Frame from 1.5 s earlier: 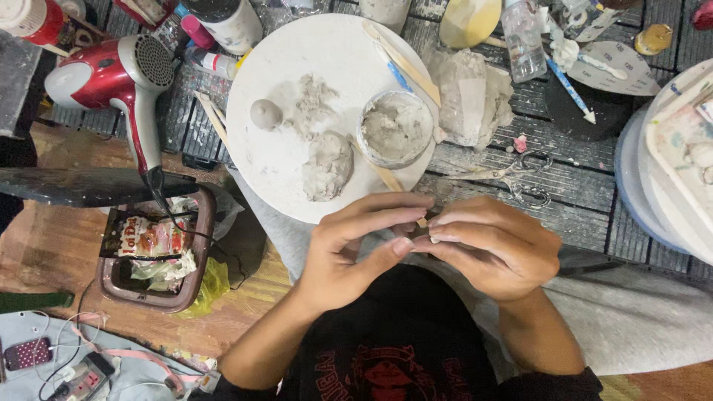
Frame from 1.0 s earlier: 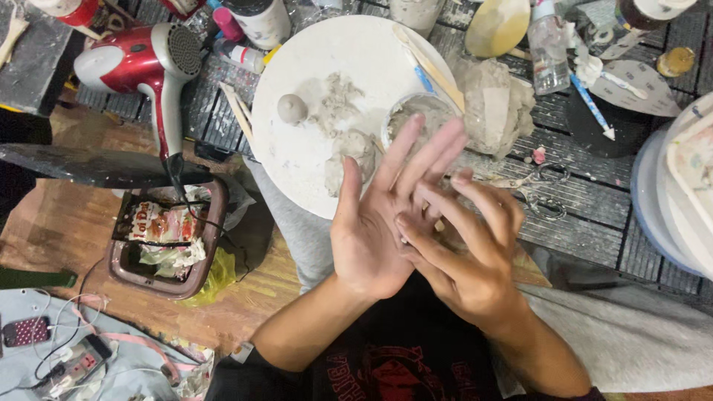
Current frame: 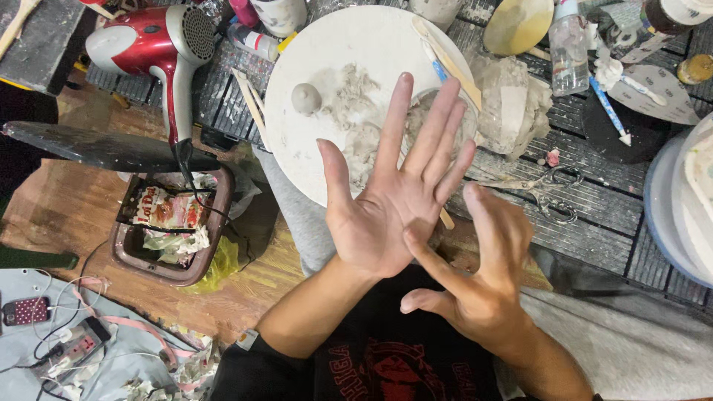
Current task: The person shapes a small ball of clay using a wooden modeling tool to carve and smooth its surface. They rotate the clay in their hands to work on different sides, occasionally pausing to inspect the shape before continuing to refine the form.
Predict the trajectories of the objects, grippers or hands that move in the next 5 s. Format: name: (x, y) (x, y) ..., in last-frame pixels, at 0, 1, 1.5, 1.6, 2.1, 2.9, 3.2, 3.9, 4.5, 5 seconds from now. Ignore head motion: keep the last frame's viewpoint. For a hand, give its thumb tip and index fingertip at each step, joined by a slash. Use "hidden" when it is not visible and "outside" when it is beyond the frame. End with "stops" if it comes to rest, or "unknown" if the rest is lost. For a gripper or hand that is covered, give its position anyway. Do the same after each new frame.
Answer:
tiny piece of clay: hidden (443, 232) (455, 256) (455, 261) (461, 274) (464, 276) (461, 274) (462, 285) (462, 286) (467, 280)
left hand: (315, 143)/(406, 76) (316, 186)/(406, 122) (375, 272)/(433, 205) (445, 285)/(454, 230) (451, 285)/(461, 264) (449, 284)/(461, 268) (452, 294)/(458, 264) (453, 305)/(454, 281) (447, 300)/(455, 283) (452, 299)/(458, 270)
right hand: (400, 307)/(409, 236) (436, 243)/(448, 234) (462, 249)/(464, 245) (465, 251)/(463, 246) (467, 276)/(474, 252) (469, 271)/(475, 259) (461, 286)/(476, 259) (466, 287)/(472, 276) (464, 292)/(468, 278) (473, 288)/(481, 275)

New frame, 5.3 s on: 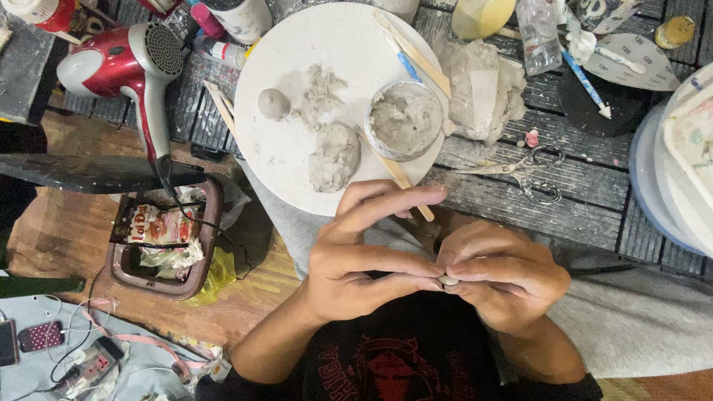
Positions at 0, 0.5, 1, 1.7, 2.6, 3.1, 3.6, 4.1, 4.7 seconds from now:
smooth gray clay ball: (273, 104) (273, 104) (273, 104) (273, 104) (273, 104) (273, 104) (273, 104) (278, 102) (365, 228)
tiny piece of clay: (449, 280) (448, 286) (444, 270) (444, 269) (435, 270) (433, 270) (416, 234) (428, 205) (435, 232)
left hand: (433, 289)/(434, 268) (435, 296)/(435, 273) (433, 284)/(434, 265) (429, 286)/(433, 249) (421, 282)/(430, 263) (423, 270)/(433, 269) (331, 215)/(329, 175) (300, 116)/(271, 84) (365, 258)/(378, 205)
right hand: (451, 287)/(455, 265) (458, 294)/(458, 273) (453, 281)/(453, 256) (443, 276)/(459, 264) (428, 278)/(443, 266) (423, 276)/(442, 270) (416, 241)/(427, 226) (433, 211)/(440, 195) (441, 231)/(445, 213)

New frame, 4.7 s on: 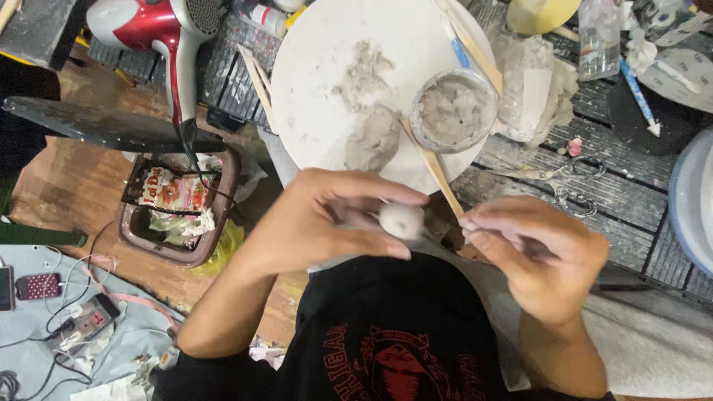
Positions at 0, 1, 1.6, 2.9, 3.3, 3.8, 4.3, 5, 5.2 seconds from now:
smooth gray clay ball: (401, 221) (433, 244) (437, 254) (419, 240) (420, 250) (419, 247) (426, 262) (429, 270) (429, 275)
tiny piece of clay: (467, 233) (444, 261) (443, 270) hidden hidden hidden hidden hidden hidden
wooden modeling knife: (431, 164) (431, 164) (431, 164) (431, 164) (446, 185) (542, 275) (526, 290) (539, 308) (551, 319)
left hand: (396, 251)/(417, 198) (428, 276)/(452, 220) (429, 289)/(458, 233) (410, 267)/(429, 230) (412, 258)/(424, 252) (412, 265)/(430, 239) (421, 293)/(436, 265) (426, 307)/(439, 280) (427, 314)/(440, 283)
right hand: (473, 232)/(481, 214) (443, 268)/(458, 247) (449, 274)/(461, 264) (429, 221)/(467, 179) (453, 204)/(461, 190) (600, 272)/(569, 280) (587, 291)/(554, 293) (598, 314)/(564, 308) (618, 321)/(577, 322)

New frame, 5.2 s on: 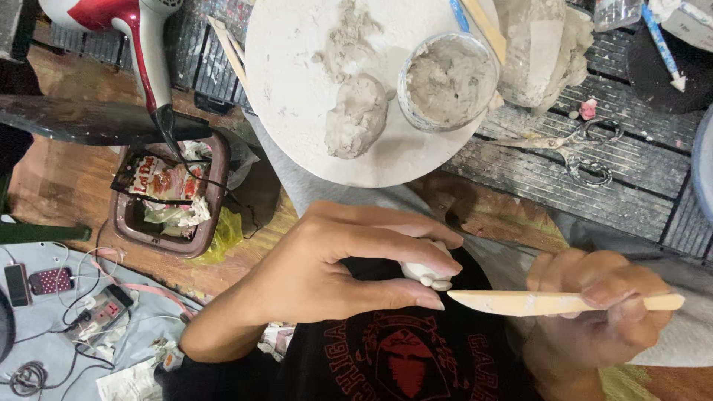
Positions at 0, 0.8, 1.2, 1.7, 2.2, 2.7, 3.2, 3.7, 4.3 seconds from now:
smooth gray clay ball: (427, 265) (431, 271) (431, 266) (428, 266) (433, 259) (432, 257) (434, 262) (437, 255) (437, 264)
wooden modeling knife: (563, 302) (555, 303) (570, 319) (507, 331) (531, 337) (498, 336) (499, 339) (483, 337) (534, 348)
left hand: (426, 306)/(439, 273) (429, 306)/(450, 266) (424, 297)/(444, 253) (425, 305)/(444, 255) (421, 282)/(447, 241) (427, 288)/(447, 241) (426, 298)/(445, 248) (435, 293)/(447, 241) (435, 307)/(458, 243)
right hand: (635, 298)/(590, 300) (633, 303)/(589, 302) (611, 349)/(605, 314) (526, 373)/(531, 356) (523, 367)/(536, 351) (516, 369)/(532, 350) (512, 371)/(526, 350) (493, 366)/(498, 351) (570, 375)/(563, 337)

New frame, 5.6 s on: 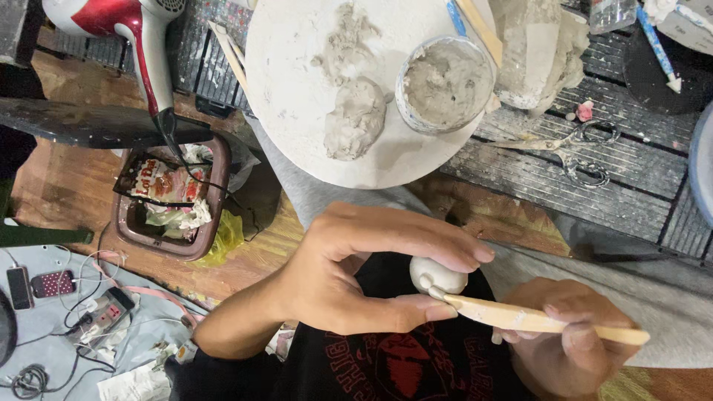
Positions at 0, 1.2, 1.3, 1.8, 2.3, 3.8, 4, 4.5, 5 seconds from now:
smooth gray clay ball: (438, 274) (444, 278) (446, 280) (446, 287) (446, 285) (449, 288) (447, 288) (445, 288) (439, 288)
wooden modeling knife: (544, 321) (555, 311) (548, 312) (548, 315) (550, 330) (566, 337) (571, 340) (579, 339) (590, 344)
left hand: (436, 319)/(457, 269) (437, 318)/(462, 265) (436, 320)/(462, 269) (438, 325)/(462, 273) (441, 324)/(465, 268) (448, 345)/(465, 314) (444, 346)/(466, 308) (441, 332)/(471, 272) (440, 332)/(457, 278)
right hand: (588, 337)/(558, 314) (602, 315)/(564, 309) (596, 314)/(564, 304) (596, 313)/(558, 311) (596, 339)/(568, 321) (604, 338)/(583, 323) (614, 340)/(587, 328) (619, 356)/(594, 329) (623, 360)/(605, 334)

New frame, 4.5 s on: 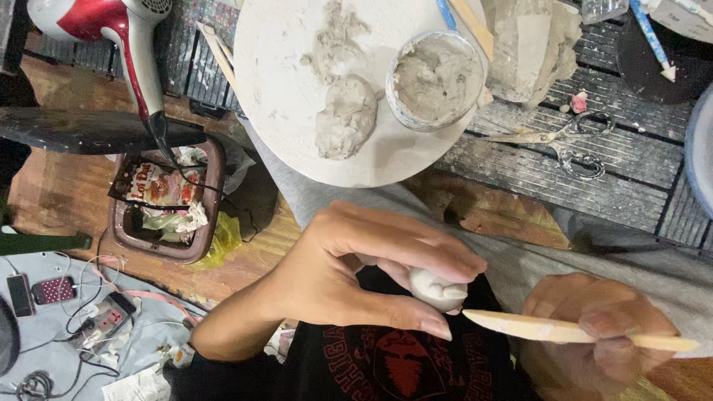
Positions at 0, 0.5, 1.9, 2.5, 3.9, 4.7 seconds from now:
smooth gray clay ball: (439, 286) (433, 287) (447, 275) (447, 277) (455, 288) (453, 288)
wooden modeling knife: (577, 332) (589, 337) (552, 364) (535, 363) (586, 345) (583, 344)
left hand: (436, 331)/(464, 269) (435, 331)/(451, 276) (450, 328)/(462, 272) (449, 335)/(464, 283) (449, 343)/(458, 313) (447, 343)/(459, 313)
right hand: (616, 348)/(592, 322) (621, 352)/(603, 326) (544, 389)/(537, 354) (554, 388)/(543, 352) (629, 338)/(596, 318) (629, 345)/(599, 323)

